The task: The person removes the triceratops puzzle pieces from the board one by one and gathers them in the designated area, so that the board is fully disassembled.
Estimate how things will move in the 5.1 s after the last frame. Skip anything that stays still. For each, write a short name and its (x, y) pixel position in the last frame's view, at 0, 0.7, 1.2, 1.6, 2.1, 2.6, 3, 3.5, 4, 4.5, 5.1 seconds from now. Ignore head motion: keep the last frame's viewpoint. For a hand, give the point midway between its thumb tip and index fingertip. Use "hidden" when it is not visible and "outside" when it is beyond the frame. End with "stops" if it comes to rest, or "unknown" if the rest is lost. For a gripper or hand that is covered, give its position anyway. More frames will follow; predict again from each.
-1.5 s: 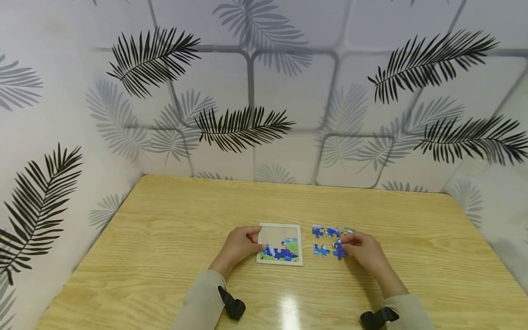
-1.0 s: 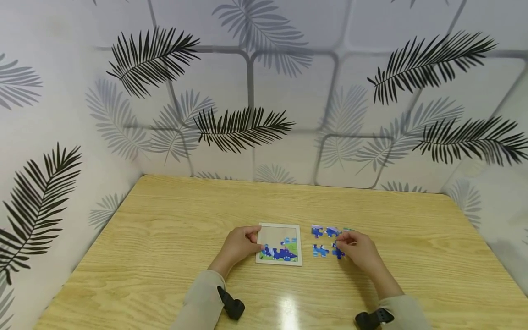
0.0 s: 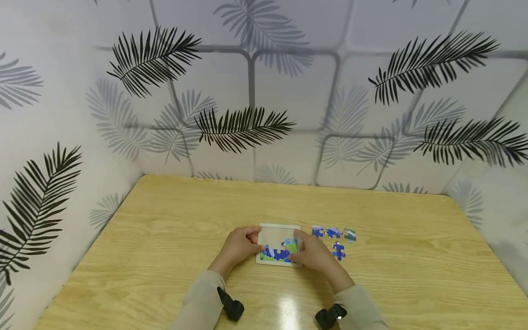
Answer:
light blue and green puzzle piece: (290, 244) (290, 244) (290, 244) (290, 245) (290, 244) (291, 243) (281, 240) (234, 231) (220, 232) stops
left hand: (265, 231) (268, 227) (285, 239) (285, 242) (286, 241) (286, 238) (274, 233) (233, 225) (220, 226) (218, 227) (251, 234)

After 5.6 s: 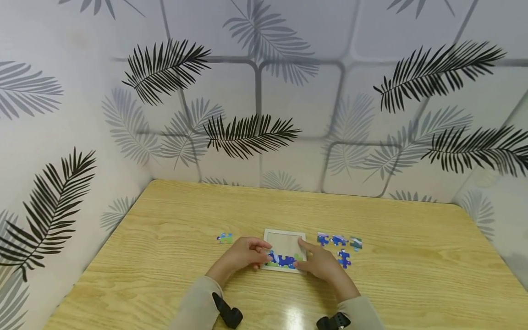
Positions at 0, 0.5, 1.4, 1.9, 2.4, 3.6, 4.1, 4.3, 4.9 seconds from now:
blue puzzle piece with green corner: (271, 258) (270, 258) (270, 257) (270, 256) (269, 258) (240, 236) stops
left hand: (273, 246) (274, 249) (274, 249) (274, 247) (271, 243) (244, 225) (244, 224) (250, 226) (274, 239)

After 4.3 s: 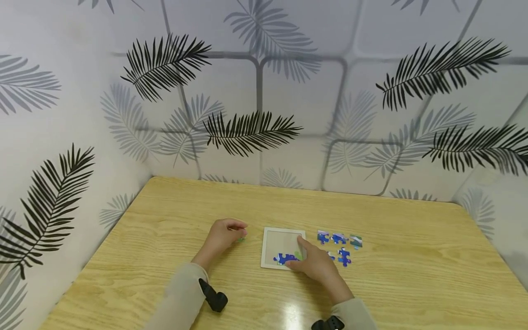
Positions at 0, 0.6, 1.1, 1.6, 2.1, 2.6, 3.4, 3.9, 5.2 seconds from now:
dark blue puzzle piece: (282, 258) (282, 258) (282, 258) (282, 258) (283, 258) (282, 259) (283, 257) (255, 251) (217, 253)
left hand: (250, 224) (274, 237) (279, 247) (279, 252) (281, 253) (280, 253) (278, 246) (251, 241) (217, 239)

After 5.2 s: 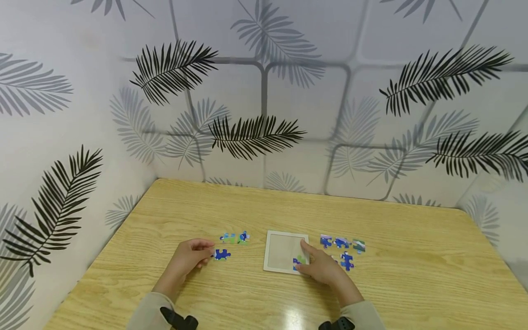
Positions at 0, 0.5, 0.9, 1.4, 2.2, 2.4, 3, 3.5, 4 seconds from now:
left hand: (220, 241) (250, 241) (281, 247) (295, 253) (296, 257) (296, 259) (296, 254) (294, 249) unknown

